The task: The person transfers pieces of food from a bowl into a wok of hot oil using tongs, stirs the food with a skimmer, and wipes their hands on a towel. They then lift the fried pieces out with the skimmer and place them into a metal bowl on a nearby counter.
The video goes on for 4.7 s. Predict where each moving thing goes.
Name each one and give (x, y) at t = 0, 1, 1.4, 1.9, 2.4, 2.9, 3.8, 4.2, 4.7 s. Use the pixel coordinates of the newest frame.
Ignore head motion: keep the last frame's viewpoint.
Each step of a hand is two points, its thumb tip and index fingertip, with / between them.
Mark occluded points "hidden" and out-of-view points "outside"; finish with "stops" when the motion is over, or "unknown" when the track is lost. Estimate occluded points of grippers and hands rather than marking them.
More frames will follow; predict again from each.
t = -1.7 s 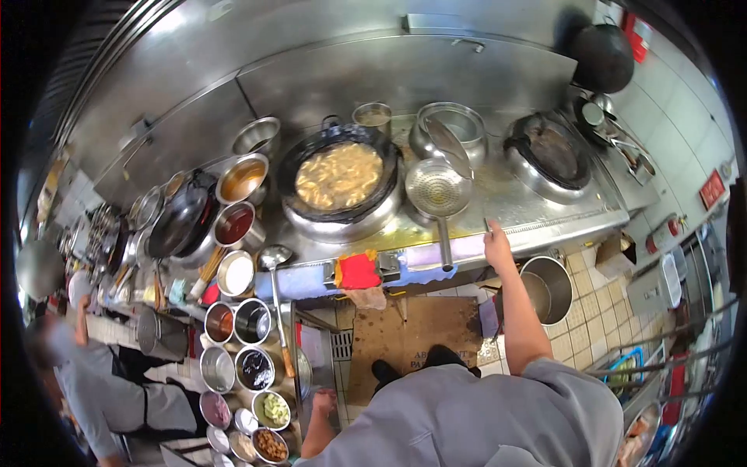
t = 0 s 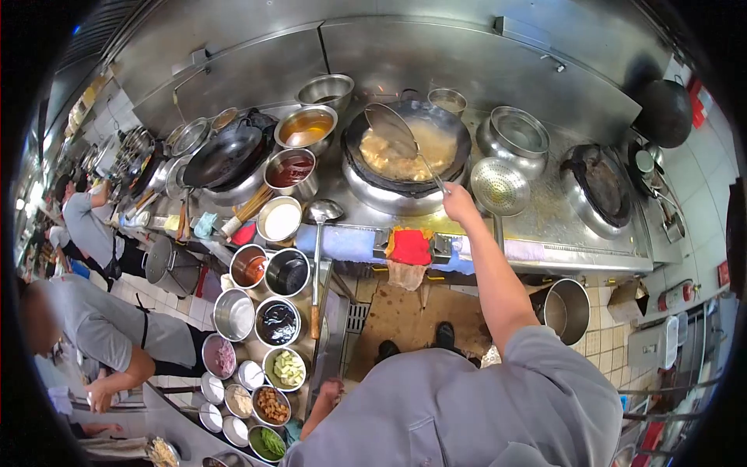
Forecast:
wire mesh skimmer: (393, 132) (437, 136) (418, 138) (426, 120) (431, 99) (420, 110) (400, 150) (407, 124) (400, 129)
left hand: (342, 385)/(341, 386) (340, 381)/(344, 379) (345, 384)/(348, 380) (342, 371)/(345, 370) (345, 379)/(349, 379) (345, 380)/(346, 382) (342, 372)/(344, 372) (344, 363)/(347, 363) (346, 366)/(349, 366)
right hand: (447, 195)/(444, 188) (462, 185)/(459, 182) (454, 184)/(452, 182) (481, 177)/(475, 174) (497, 179)/(491, 174) (476, 184)/(474, 179) (465, 216)/(462, 211) (460, 183)/(460, 185) (462, 187)/(458, 183)

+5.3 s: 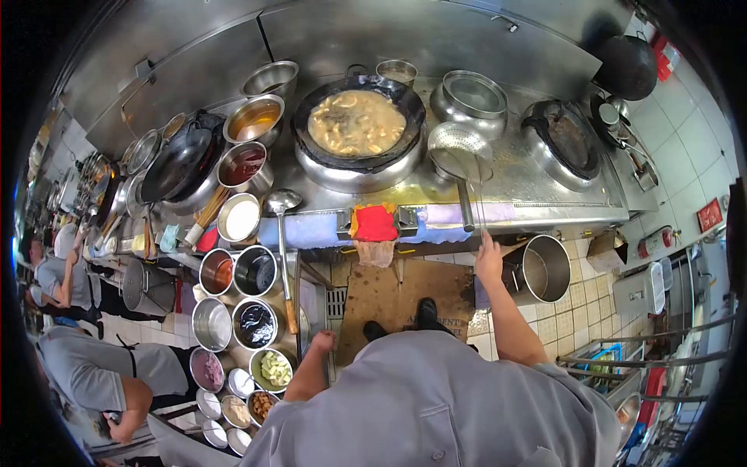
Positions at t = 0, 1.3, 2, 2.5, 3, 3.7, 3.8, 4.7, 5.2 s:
light orange towel: (376, 253) hidden hidden (370, 268) (375, 266) (365, 257) (365, 257) (371, 250) (381, 288)

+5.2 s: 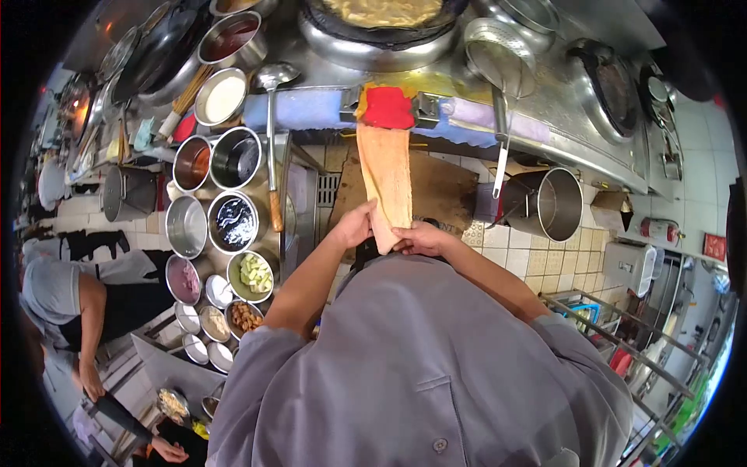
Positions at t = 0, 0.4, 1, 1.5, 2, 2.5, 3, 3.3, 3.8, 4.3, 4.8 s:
light orange towel: (386, 184) (389, 168) (389, 173) (385, 183) (376, 173) (396, 165) (373, 156) (376, 155) (366, 147) (387, 157) (376, 154)
left hand: (375, 199)/(386, 203) (384, 205)/(392, 206) (336, 200)/(336, 203) (349, 201)/(347, 201) (368, 150)/(383, 132) (401, 164)/(414, 168) (367, 155)/(370, 155) (367, 171)/(363, 169) (398, 200)/(391, 195) (390, 207)/(383, 201) (387, 221)/(380, 214)
right hand: (394, 229)/(390, 232) (389, 227)/(396, 221) (452, 168)/(447, 168) (416, 176)/(410, 177) (409, 133)/(378, 133) (386, 152)/(381, 144) (355, 165)/(353, 169) (361, 188)/(364, 193) (351, 179)/(346, 186) (382, 182)/(382, 187) (358, 178)/(354, 186)

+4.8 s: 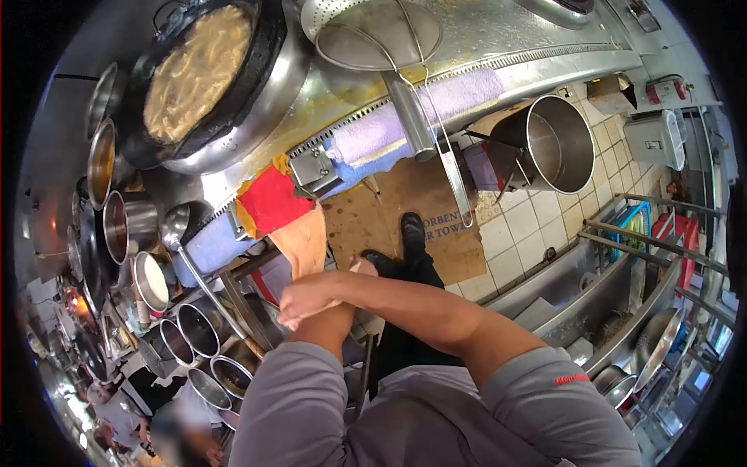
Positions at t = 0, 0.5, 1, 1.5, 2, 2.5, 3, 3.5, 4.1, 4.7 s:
wire mesh skimmer: (379, 36) (379, 36) (371, 21) (153, 125) outside outside (188, 67) (179, 62) (173, 35) (137, 6)
light orange towel: (303, 251) (308, 224) stops
left hand: (372, 284)/(364, 276) (343, 259)/(354, 260) (303, 324)/(311, 323) (340, 332)/(340, 331) (324, 332)/(329, 332) (343, 348)/(346, 347) (337, 352)/(341, 350) (344, 355)/(346, 352) (327, 339)/(329, 336) (329, 352)/(331, 350)
right hand: (285, 323)/(293, 321) (406, 294)/(398, 289) (476, 150)/(475, 123) (360, 156)/(315, 90) outside (265, 24)/(264, 15) (226, 107)/(227, 102) (280, 83)/(278, 78) (270, 83)/(268, 64) (228, 127)/(226, 83)

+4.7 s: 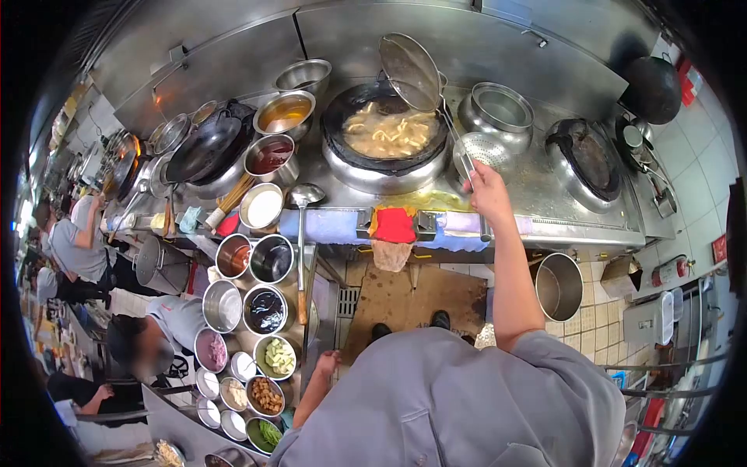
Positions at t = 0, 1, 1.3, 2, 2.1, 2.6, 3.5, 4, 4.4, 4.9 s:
wire mesh skimmer: (412, 74) (393, 104) (399, 92) (484, 164) (484, 168) (489, 176) stops
left hand: (340, 351)/(340, 352) (334, 349)/(336, 352) (333, 354)/(333, 358) (341, 351)/(343, 352) (345, 349)/(347, 351) (372, 350)/(372, 355) (379, 358)/(382, 359) (370, 372)/(370, 374) (376, 361)/(379, 362) (371, 381)/(373, 381)
right hand: (472, 173)/(468, 162) (436, 155)/(437, 148) (433, 154)/(431, 153) (503, 243)/(510, 228) (499, 253)/(505, 237) (489, 361)/(491, 362) (479, 339)/(476, 341) (489, 347)/(486, 350) (484, 349)/(481, 351) (486, 350)/(484, 356)

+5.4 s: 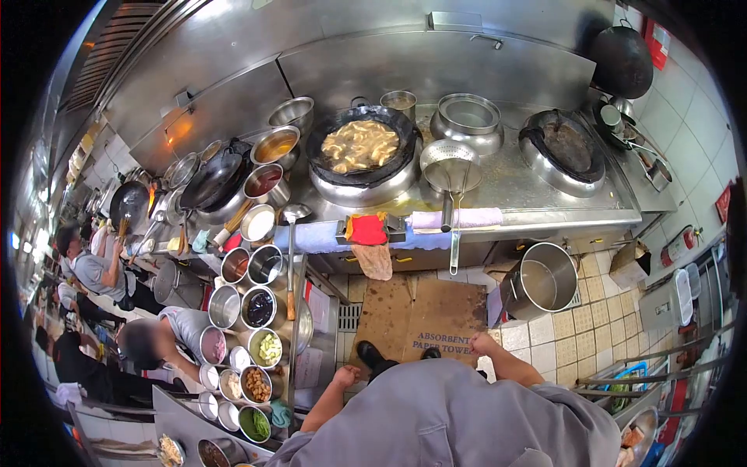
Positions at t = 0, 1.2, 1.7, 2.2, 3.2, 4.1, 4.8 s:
left hand: (357, 371)/(362, 370) (361, 369)/(366, 370) (358, 369)/(363, 371) (358, 369)/(364, 370) (360, 370)/(361, 373) (361, 372)/(363, 376) (346, 372)/(347, 375)
right hand: (469, 344)/(470, 347) (472, 343)/(470, 345) (473, 341)/(470, 344) (474, 342)/(471, 345) (471, 345)/(469, 346) (468, 343)/(469, 348) (463, 239)/(469, 227)

